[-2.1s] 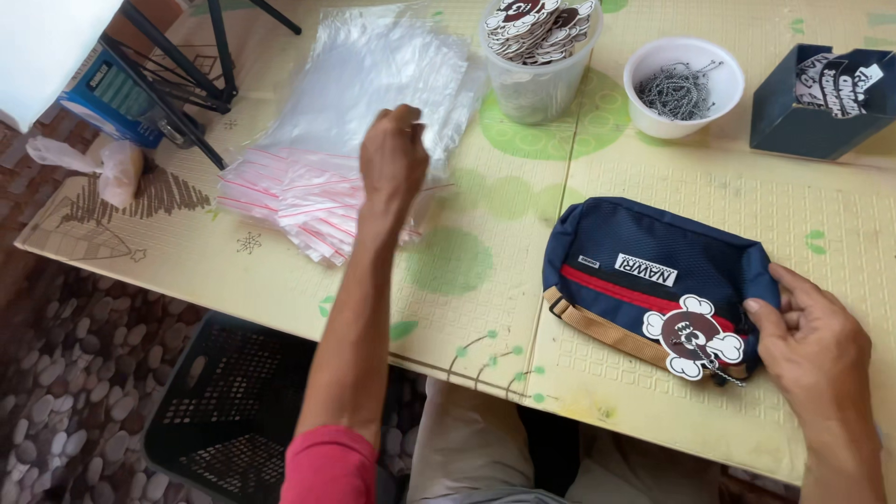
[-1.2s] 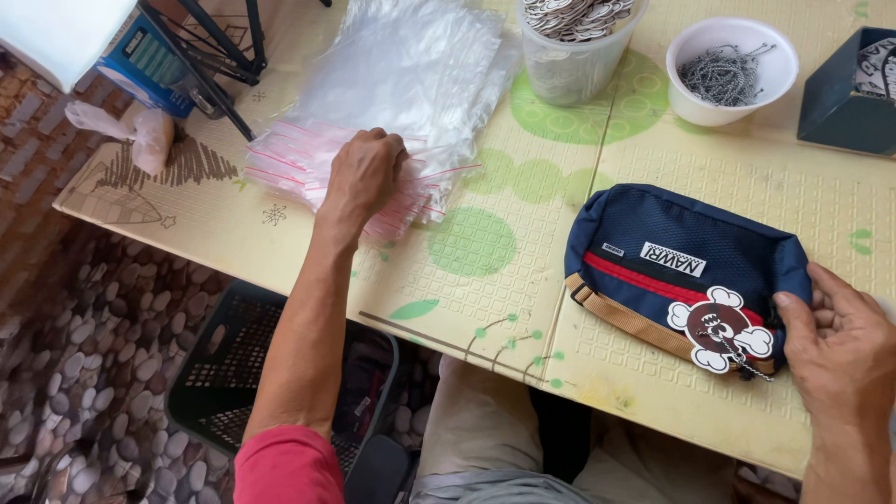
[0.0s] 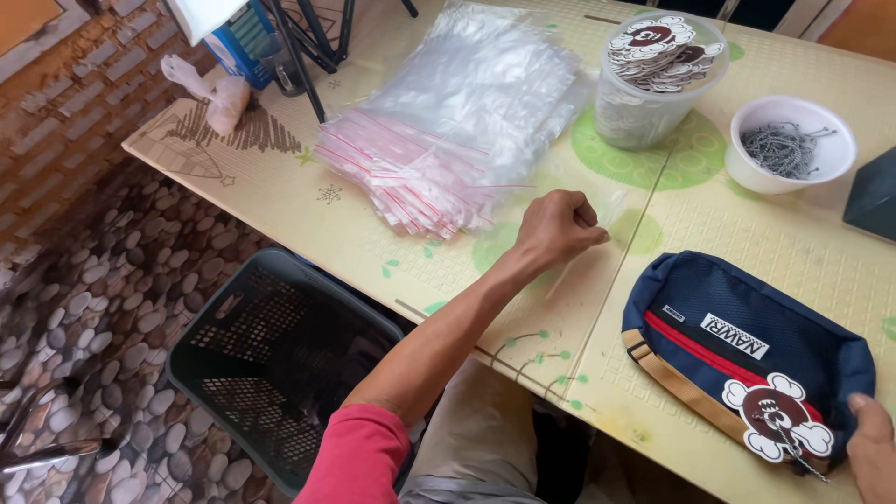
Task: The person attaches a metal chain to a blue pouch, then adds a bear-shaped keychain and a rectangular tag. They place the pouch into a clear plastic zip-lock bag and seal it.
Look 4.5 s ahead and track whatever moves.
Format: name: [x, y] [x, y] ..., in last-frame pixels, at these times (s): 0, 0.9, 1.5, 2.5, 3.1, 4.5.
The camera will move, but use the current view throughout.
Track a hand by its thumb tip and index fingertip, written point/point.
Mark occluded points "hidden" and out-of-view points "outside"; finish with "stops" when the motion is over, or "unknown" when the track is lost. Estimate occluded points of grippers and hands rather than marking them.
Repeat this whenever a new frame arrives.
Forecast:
navy blue pouch with red zipper and skull tag: [746, 353] [755, 352] [755, 352] [751, 352] [724, 329] [705, 321]
clear plastic zip-lock bag: [521, 189] [551, 212] [549, 221] [551, 230] [547, 225] [547, 224]
left hand: [601, 237]/[590, 232] [639, 247]/[622, 250] [620, 231]/[609, 233] [619, 236]/[630, 231] [628, 238]/[634, 235] [634, 257]/[641, 247]
right hand: [865, 385]/[864, 393] [631, 228]/[639, 221] [627, 242]/[630, 236] [635, 366]/[656, 333] [629, 342]/[633, 338] [585, 327]/[603, 306]

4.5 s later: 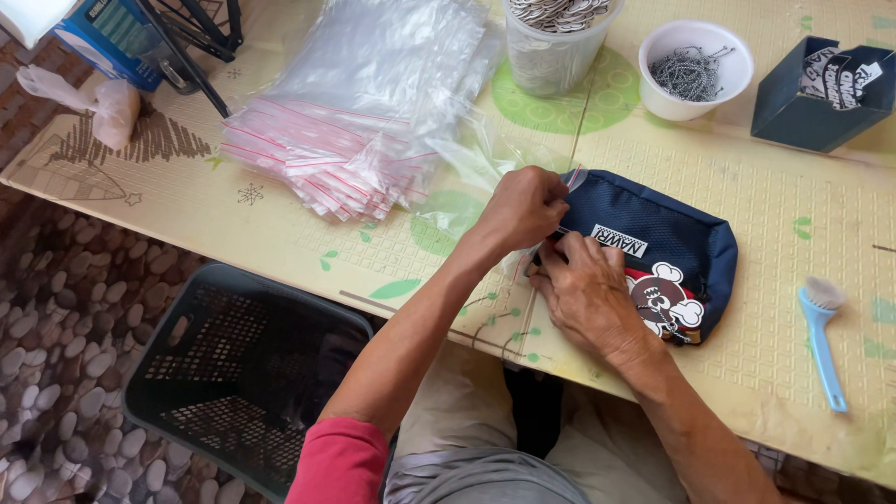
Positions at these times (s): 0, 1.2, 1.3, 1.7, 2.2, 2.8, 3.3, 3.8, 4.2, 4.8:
navy blue pouch with red zipper and skull tag: [637, 256] [610, 245] [611, 245] [665, 271] [641, 266] [621, 256] [618, 252] [608, 250] [610, 255] [613, 256]
clear plastic zip-lock bag: [476, 189] [465, 188] [465, 189] [496, 197] [493, 197] [487, 197] [490, 198] [485, 195] [483, 192] [484, 201]
left hand: [563, 207]/[570, 196] [537, 204]/[536, 205] [540, 204]/[540, 206] [591, 219]/[591, 219] [561, 184]/[556, 165] [536, 200]/[545, 176] [544, 204]/[546, 179] [553, 225]/[543, 175] [541, 240]/[518, 229] [543, 243]/[538, 237]
right hand: [529, 284]/[543, 260] [680, 262]/[704, 231] [680, 264]/[703, 231] [737, 296]/[775, 266] [717, 290]/[749, 260] [688, 279]/[700, 255] [534, 279]/[531, 275] [520, 267]/[535, 247] [525, 269]/[547, 251] [532, 264]/[557, 241]

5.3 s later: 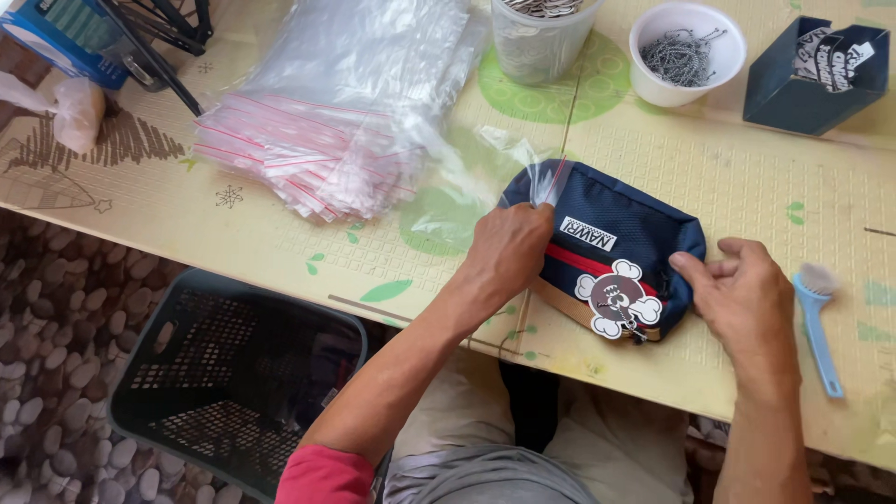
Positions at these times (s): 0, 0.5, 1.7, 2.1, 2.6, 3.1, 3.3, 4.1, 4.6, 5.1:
navy blue pouch with red zipper and skull tag: [602, 248] [680, 268] [645, 256] [644, 262] [646, 263] [631, 268] [632, 267] [645, 266] [632, 251] [612, 244]
clear plastic zip-lock bag: [476, 193] [508, 201] [501, 211] [515, 222] [519, 224] [517, 225] [517, 219] [520, 205] [521, 200] [510, 200]
left hand: [517, 236]/[530, 233] [611, 250]/[594, 244] [603, 171]/[587, 175] [612, 184]/[615, 179] [625, 177]/[632, 175] [616, 190]/[615, 188] [629, 185]/[629, 166] [569, 279]/[559, 280] [569, 271]/[564, 272] [580, 273]/[568, 275]
right hand: [676, 259]/[718, 243] [768, 278]/[795, 250] [736, 254]/[765, 224] [733, 258]/[764, 226] [662, 184]/[660, 174] [620, 202]/[637, 185] [625, 195]/[655, 180] [591, 306]/[585, 301] [606, 292]/[624, 276] [696, 262]/[721, 240]

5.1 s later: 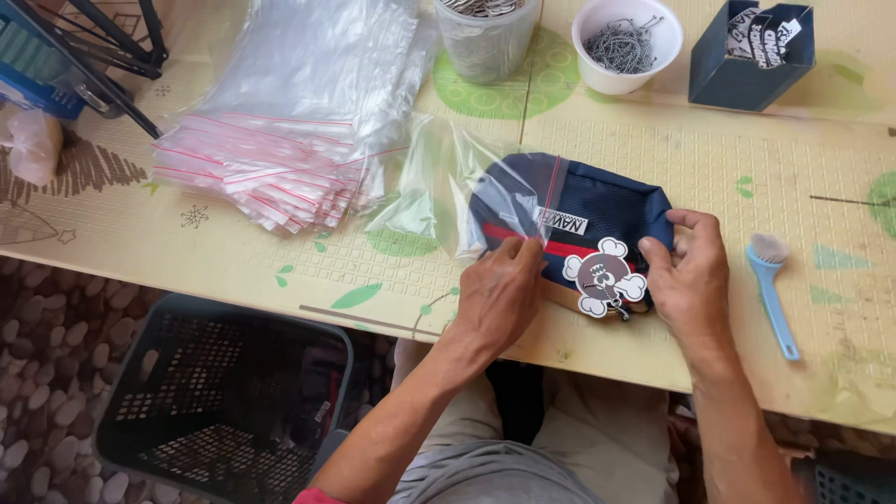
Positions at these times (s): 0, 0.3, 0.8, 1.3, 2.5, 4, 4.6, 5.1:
navy blue pouch with red zipper and skull tag: [573, 231] [586, 233] [581, 229] [568, 233] [534, 213] [562, 222] [558, 225] [553, 224]
clear plastic zip-lock bag: [466, 196] [465, 195] [483, 201] [480, 198] [478, 192] [504, 208] [511, 213] [511, 213]
left hand: [540, 262]/[528, 264] [559, 196]/[543, 194] [590, 139]/[570, 153] [604, 154]/[586, 143] [528, 285]/[524, 291] [596, 158]/[572, 163] [623, 165]/[620, 165] [624, 168]/[621, 148]
right hand: [651, 241]/[673, 218] [660, 245]/[679, 216] [660, 235]/[683, 210] [645, 241]/[687, 213] [575, 282]/[569, 261] [656, 198]/[675, 181] [648, 189]/[655, 181] [647, 194]/[656, 182]

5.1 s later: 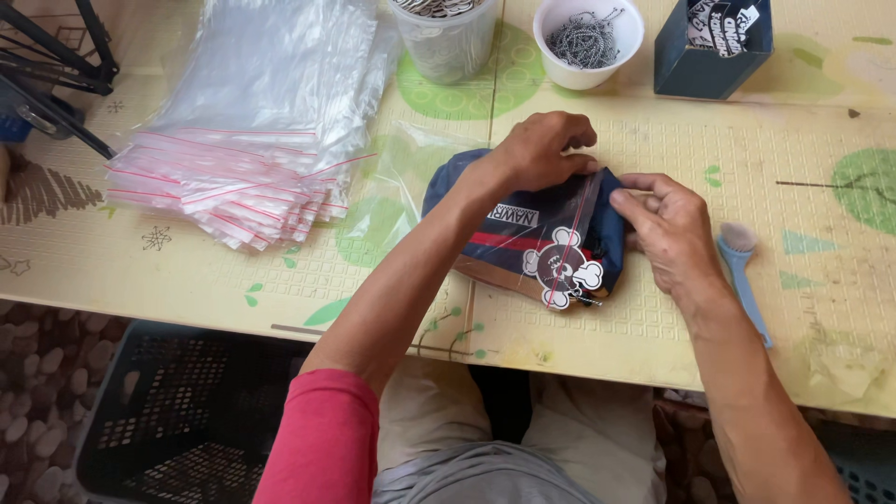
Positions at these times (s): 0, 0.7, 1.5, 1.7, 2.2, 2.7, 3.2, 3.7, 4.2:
navy blue pouch with red zipper and skull tag: [525, 227] [523, 229] [521, 229] [522, 228] [499, 210] [512, 224] [509, 231] [575, 218] [566, 222]
clear plastic zip-lock bag: [483, 217] [478, 216] [478, 216] [478, 217] [474, 205] [485, 221] [493, 229] [560, 217] [551, 221]
left hand: [593, 167]/[589, 147] [556, 307]/[545, 290] [565, 274]/[540, 284] [555, 280]/[549, 283] [563, 279]/[557, 288] [598, 282]/[583, 292] [380, 182]/[374, 180] [421, 231]/[418, 205] [419, 240]/[412, 230]
right hand: [615, 193]/[624, 180] [593, 310]/[605, 286] [587, 301]/[602, 281] [586, 297]/[599, 280] [569, 277]/[567, 261] [597, 248]/[613, 221] [594, 259]/[599, 230] [660, 238]/[662, 225] [658, 232]/[668, 235]

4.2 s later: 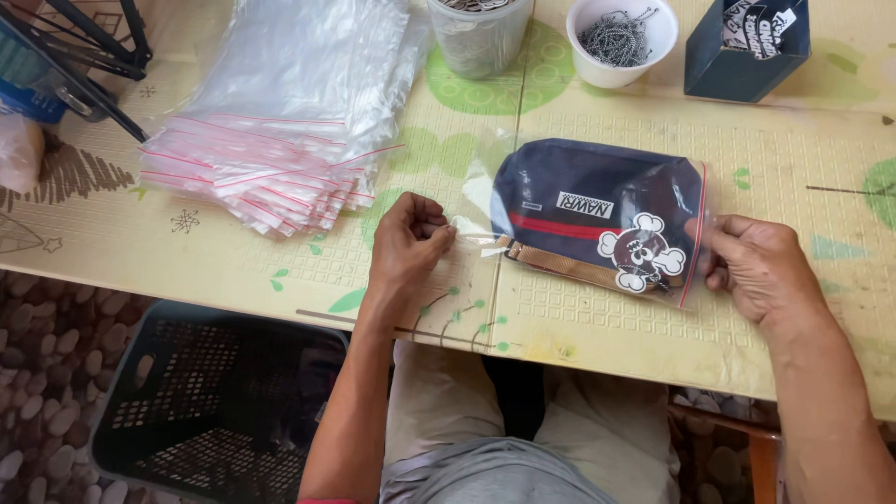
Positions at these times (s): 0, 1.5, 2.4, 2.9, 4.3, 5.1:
navy blue pouch with red zipper and skull tag: [596, 216] [556, 205] [539, 208] stops
clear plastic zip-lock bag: [581, 214] [568, 210] [555, 211] [561, 212] [562, 211] [556, 216]
left hand: [448, 230]/[440, 219] [445, 235]/[444, 209] [565, 211]/[568, 158] [564, 190]/[556, 151] [664, 225]/[654, 171] [652, 233]/[656, 178]
right hand: [687, 229]/[696, 233] [660, 217]/[659, 219] [614, 207]/[625, 154] [544, 203]/[574, 161] [677, 164]/[684, 145] [663, 165]/[659, 166]

